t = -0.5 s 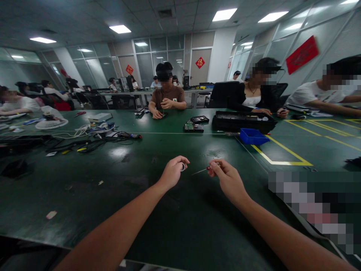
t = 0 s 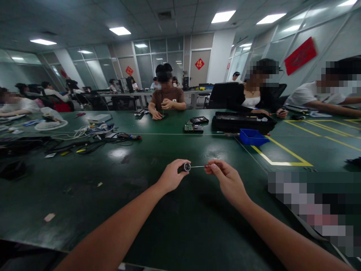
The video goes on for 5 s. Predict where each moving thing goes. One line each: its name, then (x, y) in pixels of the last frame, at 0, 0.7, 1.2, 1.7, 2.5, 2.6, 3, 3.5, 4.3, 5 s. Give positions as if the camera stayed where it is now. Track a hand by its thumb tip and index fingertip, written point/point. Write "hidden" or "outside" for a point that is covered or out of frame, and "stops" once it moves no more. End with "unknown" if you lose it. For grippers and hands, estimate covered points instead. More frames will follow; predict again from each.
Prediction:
black-strap wristwatch: (187, 166) (189, 170) (190, 170) (191, 171) (189, 169) (189, 169) (189, 169) (189, 169) (185, 166) (193, 180)
left hand: (188, 173)/(192, 164) (190, 175)/(194, 165) (191, 176)/(195, 166) (191, 175)/(195, 166) (189, 174)/(193, 164) (189, 174)/(193, 164) (189, 174)/(193, 163) (189, 174)/(192, 164) (186, 171)/(189, 158) (199, 184)/(196, 177)
right hand: (211, 164)/(207, 163) (208, 168)/(206, 167) (212, 167)/(204, 166) (218, 158)/(215, 163) (210, 166)/(207, 166) (210, 166)/(206, 166) (211, 165)/(207, 166) (216, 164)/(213, 164) stops

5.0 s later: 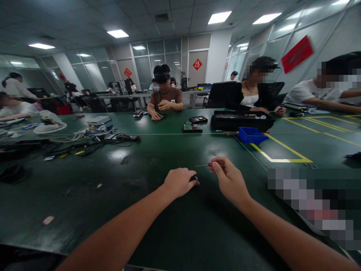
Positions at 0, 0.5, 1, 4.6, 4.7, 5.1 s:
small red-handled screwdriver: (210, 164) (209, 164) (209, 165) (204, 168) stops
black-strap wristwatch: (192, 178) (178, 165) (169, 159) hidden hidden hidden
black-strap wristwatch: hidden hidden hidden hidden (41, 186) (110, 158)
left hand: (198, 182)/(195, 176) (185, 166)/(183, 167) (170, 155)/(173, 156) unknown
right hand: (213, 162)/(210, 161) (213, 162)/(209, 162) (212, 163)/(209, 162) (207, 165)/(204, 165) stops

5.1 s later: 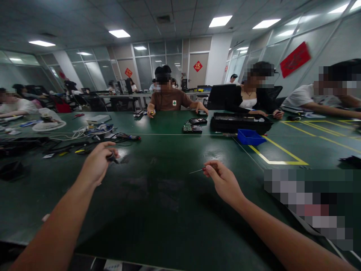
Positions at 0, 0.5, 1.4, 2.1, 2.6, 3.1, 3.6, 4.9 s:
black-strap wristwatch: (111, 157) (183, 170) (185, 170) (186, 170) (187, 171) (186, 171) (185, 170) (184, 169)
left hand: (114, 154)/(115, 145) (183, 175)/(186, 160) (189, 176)/(190, 167) (188, 176)/(190, 167) (189, 177)/(191, 167) (188, 176)/(190, 167) stops

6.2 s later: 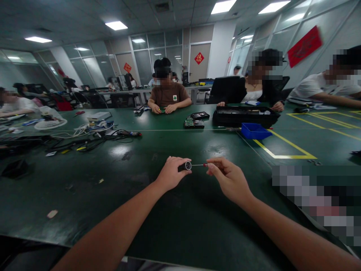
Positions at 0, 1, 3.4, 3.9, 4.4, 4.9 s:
small red-handled screwdriver: (205, 165) (209, 162) stops
black-strap wristwatch: hidden hidden hidden hidden (61, 174) (134, 154)
right hand: (208, 165)/(206, 163) (217, 155)/(212, 159) stops

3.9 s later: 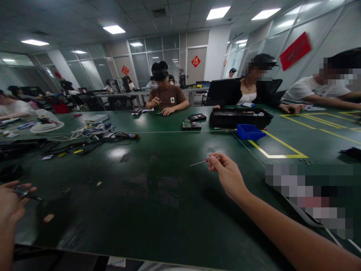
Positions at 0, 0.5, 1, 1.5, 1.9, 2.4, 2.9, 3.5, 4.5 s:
black-strap wristwatch: hidden (57, 177) (131, 156) (185, 165) stops
right hand: (211, 156)/(208, 158) (210, 157)/(208, 158) (210, 157)/(207, 158) (211, 157)/(209, 161) (209, 159)/(206, 158) (205, 164)/(205, 164) (209, 163)/(207, 159) (212, 157)/(210, 159) (208, 161)/(205, 162)

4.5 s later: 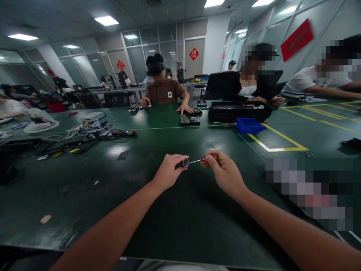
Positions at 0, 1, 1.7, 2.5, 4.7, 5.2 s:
black-strap wristwatch: (186, 163) (186, 164) (185, 161) (179, 171) hidden hidden
left hand: (186, 167)/(189, 158) (187, 168)/(190, 158) (186, 167)/(187, 155) (185, 174)/(182, 171) unknown
right hand: (207, 157)/(204, 158) (211, 156)/(209, 156) (213, 154)/(211, 156) (212, 155)/(210, 156) (208, 156)/(205, 158) (207, 157)/(205, 159)

